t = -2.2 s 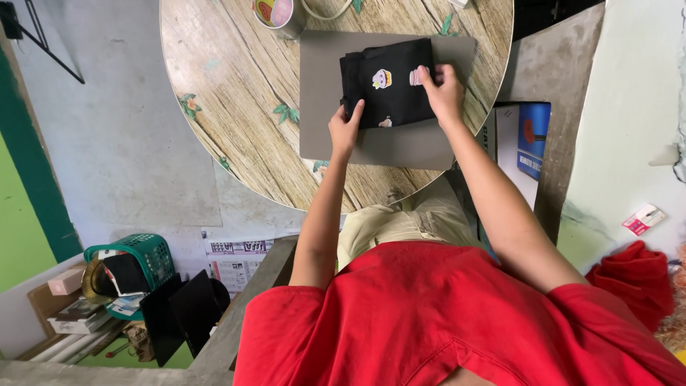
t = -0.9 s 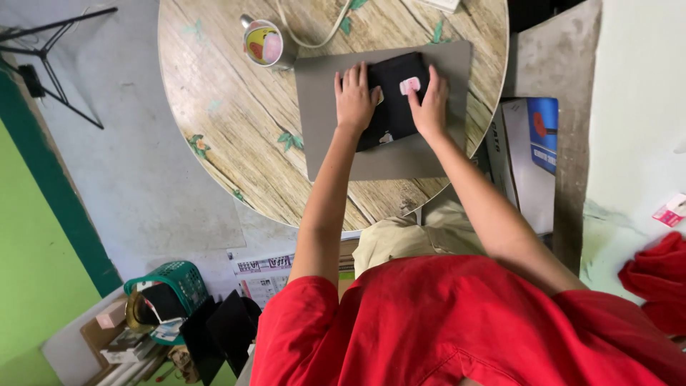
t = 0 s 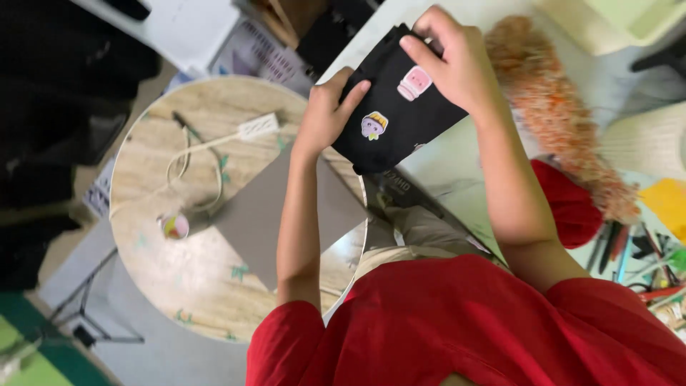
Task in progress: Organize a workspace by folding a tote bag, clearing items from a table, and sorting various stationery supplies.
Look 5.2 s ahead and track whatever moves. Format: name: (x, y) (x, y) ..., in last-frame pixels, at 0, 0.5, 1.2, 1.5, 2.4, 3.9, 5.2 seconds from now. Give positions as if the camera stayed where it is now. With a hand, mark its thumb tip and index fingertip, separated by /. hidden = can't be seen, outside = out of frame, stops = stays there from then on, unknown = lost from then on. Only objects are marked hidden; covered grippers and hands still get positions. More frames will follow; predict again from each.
folded black tote bag with stickers: (394, 102) outside outside outside hidden hidden hidden
mug with colorful contents: (180, 224) (180, 224) (180, 224) (180, 224) (180, 224) (183, 146) (333, 48)
left hand: (368, 83)/(358, 82) outside outside outside (375, 33)/(371, 7) (200, 153)/(161, 141) (352, 83)/(326, 26)
right hand: (405, 41)/(422, 37) outside outside outside (381, 29)/outside (194, 151)/(170, 128) (343, 54)/(333, 27)

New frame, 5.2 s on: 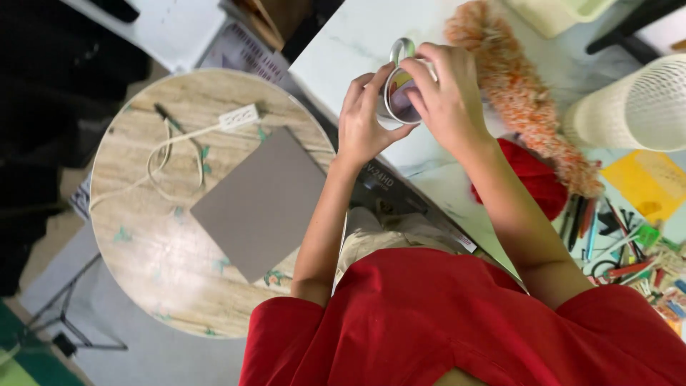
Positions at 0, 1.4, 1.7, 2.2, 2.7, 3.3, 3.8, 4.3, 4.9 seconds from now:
mug with colorful contents: (408, 90) outside outside hidden hidden hidden hidden hidden hidden
orange fluffy duster: (520, 99) (520, 99) (520, 99) (564, 102) (578, 116) (546, 119) (428, 98) (461, 101) (503, 105)
thin black twist tie: (627, 44) (627, 44) (627, 44) (627, 44) (554, 84) (514, 88) (385, 113) (422, 103) (464, 91)
left hand: (411, 120)/(390, 64) outside outside (534, 47)/(548, 36) (478, 84)/(479, 81) (451, 88)/(452, 83) (367, 99)/(370, 96) (358, 78)/(362, 75) (440, 85)/(445, 78)
right hand: (405, 92)/(400, 65) (574, 46)/outside (581, 45)/(639, 0) (562, 120)/(578, 74) (590, 125)/(598, 88) (556, 156)/(587, 120) (443, 109)/(447, 90) unknown

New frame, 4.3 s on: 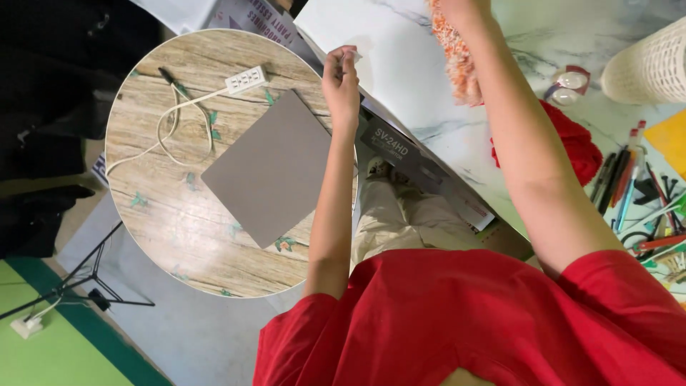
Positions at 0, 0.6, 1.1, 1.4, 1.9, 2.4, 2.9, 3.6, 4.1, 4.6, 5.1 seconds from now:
gray desk mat: (270, 169) (270, 169) (270, 169) (270, 169) (270, 169) (270, 169) (270, 169) (270, 169) (294, 169) (306, 175) (294, 153)
orange fluffy duster: (478, 78) (526, 80) (566, 92) (545, 77) (535, 95) (643, 156) (648, 167) stops
red cloth: (557, 142) (557, 142) (557, 142) (557, 142) (557, 142) (550, 176) (548, 150) (516, 185) stops
small pink and white box: (593, 104) (593, 104) (593, 104) (522, 67) (483, 70) (471, 99) stops
thin black twist tie: (416, 82) (467, 68) (507, 85) (441, 58) (439, 61) (480, 86) stops
left hand: (349, 56)/(354, 52) (442, 61)/(448, 53) (489, 104)/(507, 71) (475, 82)/(472, 54) (462, 86)/(463, 47) (544, 186)/(579, 152) (559, 148)/(584, 128) (362, 164)/(359, 151) (264, 197)/(245, 189) (252, 195)/(239, 200) (239, 170)/(236, 167)

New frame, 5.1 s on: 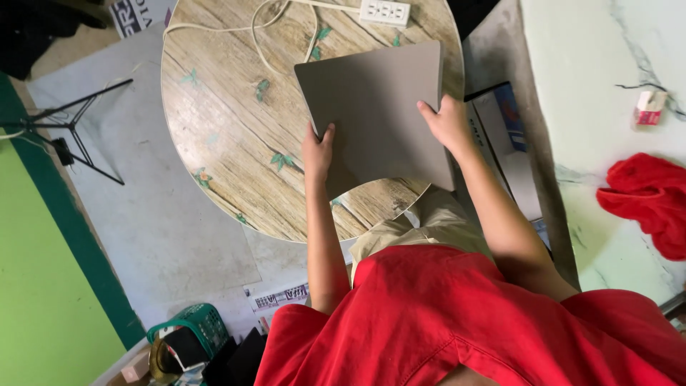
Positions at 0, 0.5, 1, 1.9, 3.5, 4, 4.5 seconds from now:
gray desk mat: (377, 116) (520, 20) outside outside outside outside outside
left hand: (332, 125)/(324, 119) (426, 61)/(411, 42) outside outside outside unknown
right hand: (419, 104)/(430, 98) (652, 34)/outside outside outside unknown

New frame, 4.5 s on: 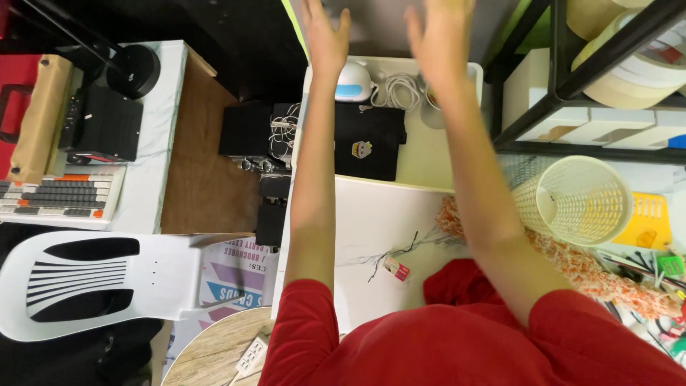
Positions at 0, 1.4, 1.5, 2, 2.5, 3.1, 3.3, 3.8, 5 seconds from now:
orange fluffy duster: (557, 263) (557, 263) (557, 263) (568, 254) (670, 296) (503, 276) (479, 266) (447, 264) (542, 227)
white perforated plastic basket: (576, 200) (576, 200) (576, 200) (655, 235) (529, 226) (425, 259) (423, 229) (425, 214) (488, 206)
left hand: (346, 9)/outside (428, 183)/(438, 172) (460, 198)/(481, 183) (572, 233)/(564, 218) (468, 220)/(461, 224) (437, 224)/(419, 194) (398, 200)/(370, 183) (392, 204)/(365, 191) (435, 189)/(458, 177)

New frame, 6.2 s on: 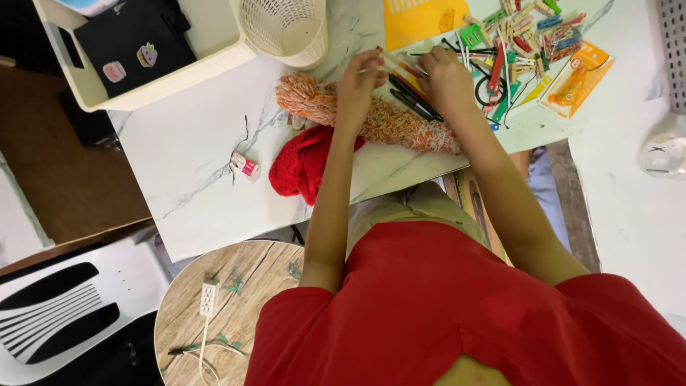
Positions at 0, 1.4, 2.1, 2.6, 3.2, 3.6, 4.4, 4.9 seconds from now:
bunch of red pens: (405, 73) (472, 22) (444, 29) outside (297, 14) (292, 35) (345, 26) (345, 26)
left hand: (368, 64)/(377, 51) (431, 68)/(440, 55) (413, 67)/(420, 62) (312, 19)/(307, 2) (315, 33)/(310, 18) (299, 40)/(305, 29) (411, 82)/(413, 72) (401, 108)/(405, 81)
right hand: (420, 79)/(422, 66) (457, 21)/(455, 18) (421, 35)/(412, 29) (303, 9)/outside (303, 24)/(299, 8) (312, 33)/(311, 30) (424, 103)/(427, 94) (416, 108)/(425, 85)

